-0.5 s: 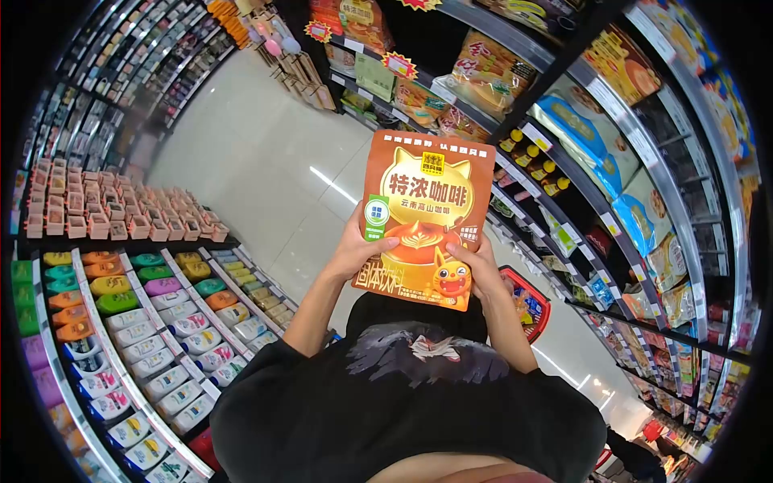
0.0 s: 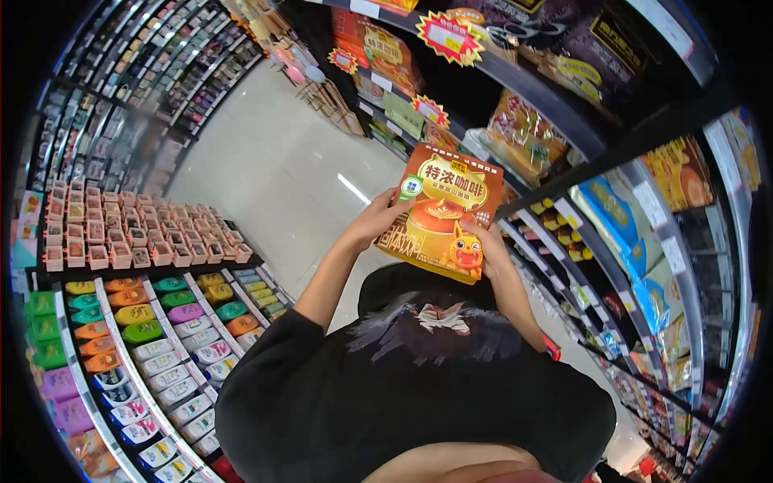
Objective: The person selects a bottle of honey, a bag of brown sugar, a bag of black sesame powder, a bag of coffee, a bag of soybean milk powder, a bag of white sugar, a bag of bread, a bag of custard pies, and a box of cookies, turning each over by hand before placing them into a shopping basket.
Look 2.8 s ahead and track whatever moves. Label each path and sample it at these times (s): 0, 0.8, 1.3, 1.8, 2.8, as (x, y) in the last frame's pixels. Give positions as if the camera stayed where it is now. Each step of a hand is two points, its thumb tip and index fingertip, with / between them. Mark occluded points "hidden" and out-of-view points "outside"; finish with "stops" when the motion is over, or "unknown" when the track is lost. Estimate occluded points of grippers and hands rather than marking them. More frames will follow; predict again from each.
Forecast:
orange-brown coffee bag with cartoon cat: (442, 211) (462, 98) (456, 97) (447, 92) (440, 93)
left hand: (415, 203)/(411, 193) (452, 75)/(450, 60) (454, 64)/(454, 63) (439, 72)/(432, 66) (420, 91)/(413, 82)
right hand: (462, 224)/(462, 213) (487, 95)/(492, 93) (490, 103)/(501, 99) (465, 96)/(478, 95) (449, 101)/(457, 103)

